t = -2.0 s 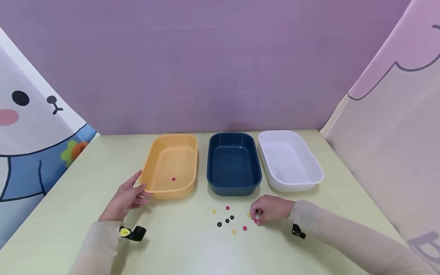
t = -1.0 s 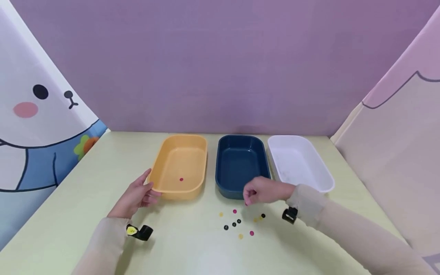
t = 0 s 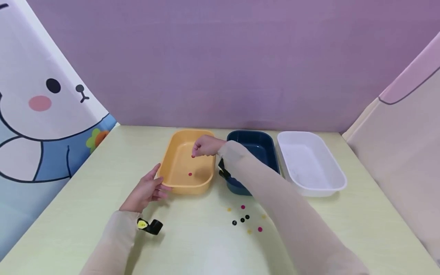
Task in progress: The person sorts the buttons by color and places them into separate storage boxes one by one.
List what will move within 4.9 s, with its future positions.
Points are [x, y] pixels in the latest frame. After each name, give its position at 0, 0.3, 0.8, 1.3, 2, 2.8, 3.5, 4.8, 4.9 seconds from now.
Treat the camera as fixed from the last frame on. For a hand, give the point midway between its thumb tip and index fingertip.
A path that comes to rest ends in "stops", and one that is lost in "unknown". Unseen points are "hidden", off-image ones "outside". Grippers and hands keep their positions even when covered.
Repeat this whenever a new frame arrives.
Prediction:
pink button: [192, 157] [186, 157] [182, 161] [181, 164] [185, 175] stops
right hand: [191, 156] [185, 157] [181, 161] [181, 165] [190, 173] [260, 211] [258, 229] [260, 233] [262, 232]

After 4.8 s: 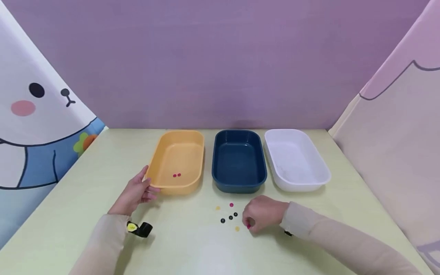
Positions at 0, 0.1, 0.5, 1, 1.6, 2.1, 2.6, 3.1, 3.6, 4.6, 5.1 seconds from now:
pink button: [248, 227] [248, 227] [244, 220] [219, 189] [179, 164] [172, 164] [173, 166] [176, 170] stops
right hand: [249, 229] [251, 229] [246, 219] [216, 189] [179, 164] [173, 161] [174, 163] [181, 165] [219, 190] [233, 207] [231, 209]

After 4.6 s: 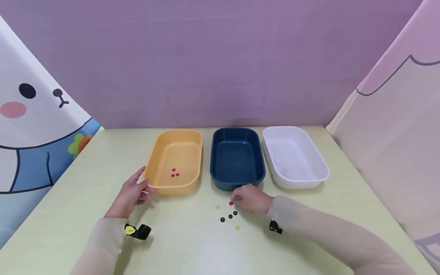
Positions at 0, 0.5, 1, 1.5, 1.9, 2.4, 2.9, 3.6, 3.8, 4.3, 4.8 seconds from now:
pink button: [231, 203] [232, 205] [231, 208] [229, 207] [221, 191] [209, 179] [202, 174] [192, 168] [188, 167] [178, 163] [171, 163]
right hand: [232, 206] [231, 208] [230, 210] [228, 209] [221, 193] [208, 181] [201, 175] [192, 169] [187, 169] [179, 164] [173, 162]

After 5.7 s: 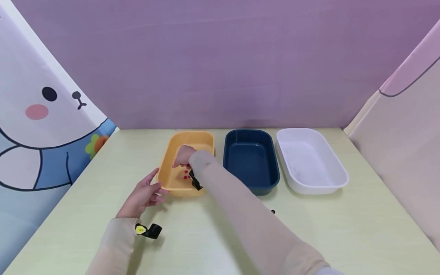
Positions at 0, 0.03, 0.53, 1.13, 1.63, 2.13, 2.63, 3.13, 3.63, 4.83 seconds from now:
pink button: [173, 167] [173, 167] [178, 178] stops
left hand: [158, 175] [158, 175] [158, 175] [157, 175] [157, 176] [159, 168] [213, 170] [220, 169] [224, 172] [224, 173]
right hand: [174, 166] [175, 166] [183, 168] [224, 197] [255, 213] [265, 217] [272, 216] [272, 214] [267, 215] [274, 207]

